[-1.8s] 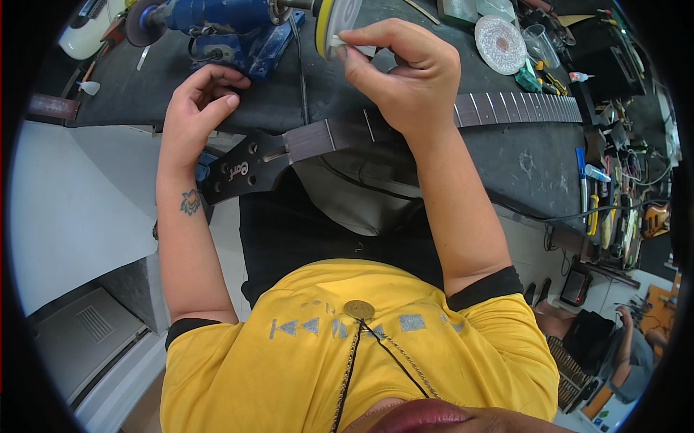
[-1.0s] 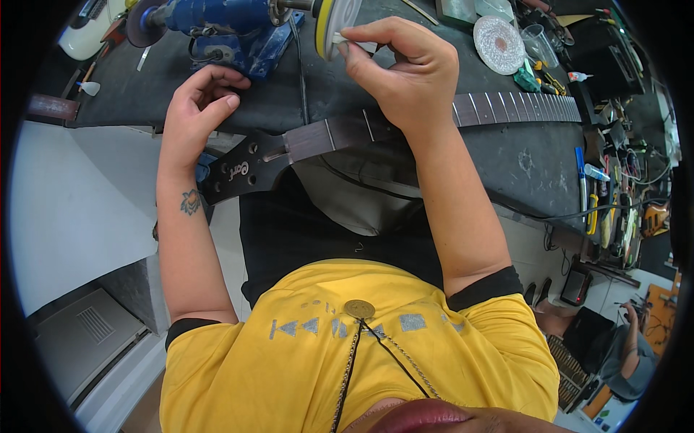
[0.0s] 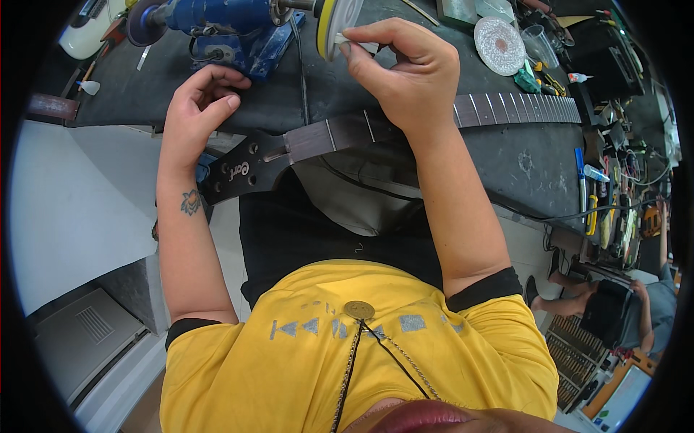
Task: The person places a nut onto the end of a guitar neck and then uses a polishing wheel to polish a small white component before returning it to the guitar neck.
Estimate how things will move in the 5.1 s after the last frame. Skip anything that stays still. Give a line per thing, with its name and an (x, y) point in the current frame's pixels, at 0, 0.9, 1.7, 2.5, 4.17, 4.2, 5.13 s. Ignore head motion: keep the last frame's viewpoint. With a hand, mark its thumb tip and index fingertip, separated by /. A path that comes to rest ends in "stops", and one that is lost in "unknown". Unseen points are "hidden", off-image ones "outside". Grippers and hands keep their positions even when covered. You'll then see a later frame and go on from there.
small white guitar nut: (342, 38) (356, 195) (348, 214) (275, 145) stops
dark guitar neck with black headstock: (387, 124) (387, 124) (387, 124) (417, 121) (411, 122) stops
right hand: (351, 49)/(349, 38) (378, 209)/(356, 132) (362, 225)/(342, 137) (383, 121)/(410, 95) (387, 122)/(407, 108) stops

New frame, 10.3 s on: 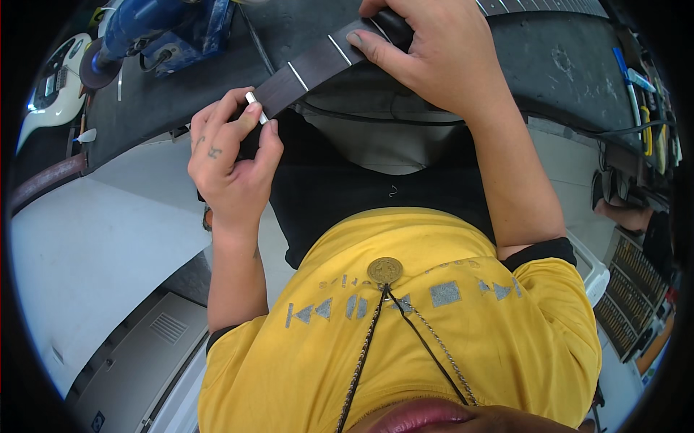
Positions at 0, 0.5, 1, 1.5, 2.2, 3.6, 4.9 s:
small white guitar nut: (257, 107) (257, 105) (258, 107) (249, 109) (243, 105) stops
dark guitar neck with black headstock: (385, 28) (385, 28) (385, 29) (354, 39) (336, 43) (336, 46) hidden
left hand: (266, 125)/(259, 110) (266, 121)/(260, 108) (270, 126)/(259, 109) (247, 126)/(245, 106) (240, 117)/(239, 101) stops
right hand: (365, 36)/(380, 15) (364, 36)/(379, 16) (366, 49)/(378, 21) (356, 62)/(382, 42) (349, 49)/(384, 34) (348, 53)/(382, 35) unknown

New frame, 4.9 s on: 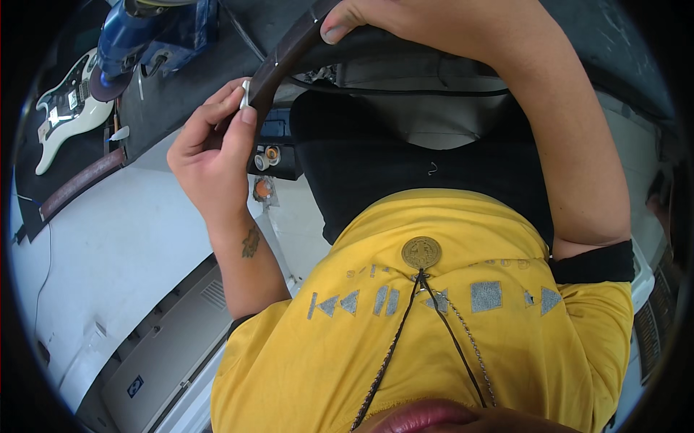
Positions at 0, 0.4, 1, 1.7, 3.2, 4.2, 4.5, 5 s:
small white guitar nut: (245, 94) (246, 94) (247, 92) (251, 98) (270, 110) (280, 74) (283, 64) outside
dark guitar neck with black headstock: hidden (321, 12) (331, 9) (344, 6) (366, 4) outside outside outside
left hand: (237, 105)/(240, 92) (244, 107)/(241, 90) (244, 106)/(242, 91) (260, 111)/(249, 96) (295, 120)/(210, 123) (301, 91)/(239, 72) (317, 77)/(232, 66) (234, 63)/(219, 55)

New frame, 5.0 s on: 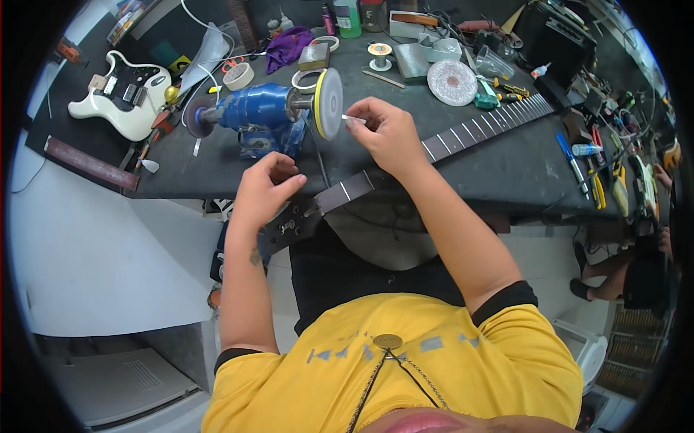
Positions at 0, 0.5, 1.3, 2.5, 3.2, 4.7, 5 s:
small white guitar nut: (352, 119) (347, 125) (343, 127) (339, 130) (337, 134) (338, 132) hidden
right hand: (352, 123)/(352, 116) (347, 130)/(345, 122) (347, 134)/(345, 127) (344, 136)/(343, 130) stops

